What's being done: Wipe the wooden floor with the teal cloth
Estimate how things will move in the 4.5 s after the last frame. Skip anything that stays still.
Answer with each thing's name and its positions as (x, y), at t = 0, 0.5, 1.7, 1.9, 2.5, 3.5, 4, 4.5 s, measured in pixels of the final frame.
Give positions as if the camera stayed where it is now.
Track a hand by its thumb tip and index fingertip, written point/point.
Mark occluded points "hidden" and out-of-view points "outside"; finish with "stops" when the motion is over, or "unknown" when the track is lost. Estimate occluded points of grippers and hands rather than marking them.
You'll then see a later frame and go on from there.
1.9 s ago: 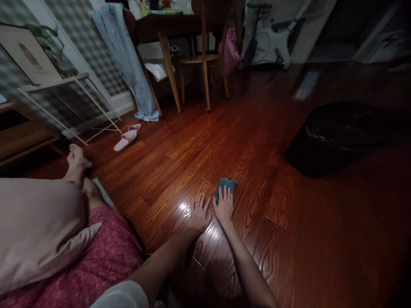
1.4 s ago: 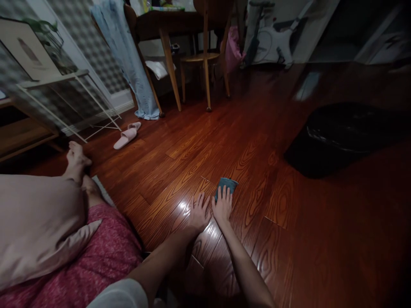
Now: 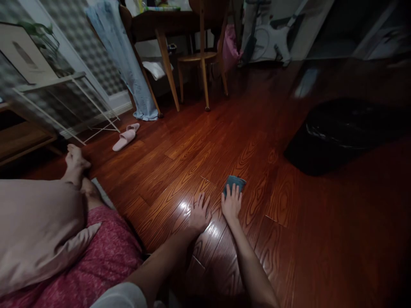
teal cloth: (234, 186) (230, 185) (233, 186) (245, 185) (239, 185) (259, 223) (261, 227) (261, 223)
left hand: (209, 211)/(210, 197) (209, 211)/(210, 197) (209, 211)/(210, 197) (209, 211)/(210, 197) (210, 211)/(210, 197) (211, 215)/(211, 198) (213, 215)/(214, 200) (194, 231)/(195, 224)
right hand: (225, 194)/(229, 185) (221, 194)/(224, 185) (226, 192)/(231, 185) (236, 191)/(242, 184) (230, 193)/(232, 184) (246, 229)/(251, 214) (245, 234)/(254, 219) (248, 232)/(256, 218)

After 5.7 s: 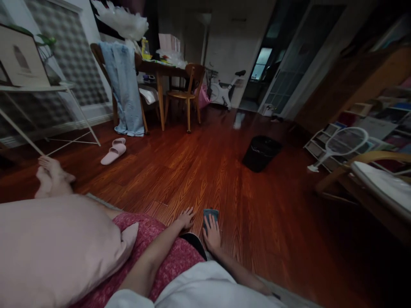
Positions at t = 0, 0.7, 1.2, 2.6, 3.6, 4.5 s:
teal cloth: (211, 217) (221, 222) (231, 206) (209, 218) (209, 208) (214, 175)
left hand: (192, 226)/(196, 213) (191, 226)/(195, 213) (191, 226)/(195, 214) (191, 226)/(195, 213) (179, 211)/(180, 200) (151, 194)/(150, 186)
right hand: (204, 228)/(204, 216) (213, 231)/(215, 219) (224, 213)/(225, 205) (203, 230)/(202, 218) (204, 218)/(203, 209) (207, 175)/(213, 173)

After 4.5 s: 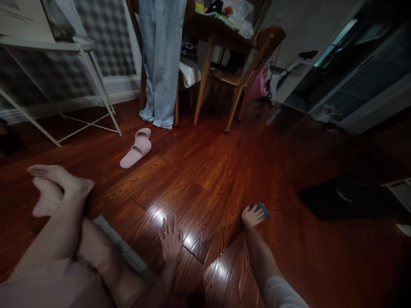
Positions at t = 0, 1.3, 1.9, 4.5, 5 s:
teal cloth: (260, 211) (212, 191) (205, 243) (201, 195) (187, 216)
right hand: (249, 208)/(256, 206) (206, 199)/(207, 190) (197, 257)/(197, 241) (191, 203)/(195, 193) (210, 220)/(208, 209)

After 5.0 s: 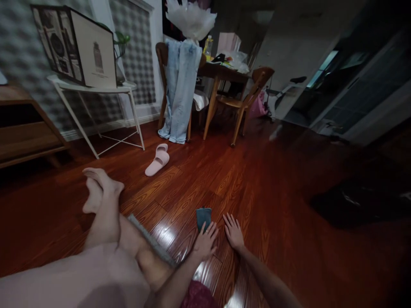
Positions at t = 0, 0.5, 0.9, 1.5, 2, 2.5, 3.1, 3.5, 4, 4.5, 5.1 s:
teal cloth: (204, 219) (177, 205) (211, 227) (170, 207) (195, 214) (169, 209) (180, 207) (185, 213) (175, 206) (204, 221) (211, 229)
left hand: (217, 245)/(217, 227) (180, 214)/(177, 203) (217, 244)/(211, 226) (180, 216)/(168, 207) (201, 232)/(202, 217) (177, 219)/(175, 206) (184, 221)/(186, 208) (193, 227)/(192, 215) (181, 220)/(181, 208) (207, 239)/(211, 225) (205, 244)/(203, 224)
right hand: (225, 224)/(222, 214) (226, 226)/(222, 215) (226, 226)/(222, 215) (226, 226)/(222, 214) (226, 227)/(222, 214) (226, 226)/(222, 214) (226, 227)/(222, 214) (225, 227)/(222, 214) (225, 227)/(222, 214) (226, 227)/(222, 214) (234, 250)/(228, 235)

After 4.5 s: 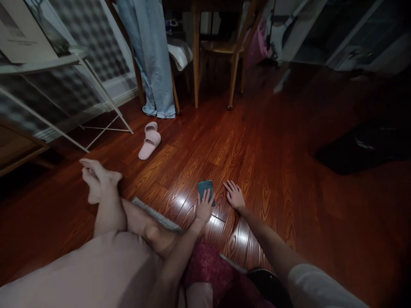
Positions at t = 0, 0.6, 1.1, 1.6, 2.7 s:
teal cloth: (206, 192) (213, 197) stops
left hand: (211, 206)/(214, 193) (210, 210)/(206, 194) (205, 210)/(204, 193) (220, 201)/(223, 188) (231, 272)/(230, 266)
right hand: (228, 192)/(224, 182) (237, 210)/(230, 199) (261, 219)/(259, 206) (264, 226)/(265, 212) (285, 248)/(288, 233)

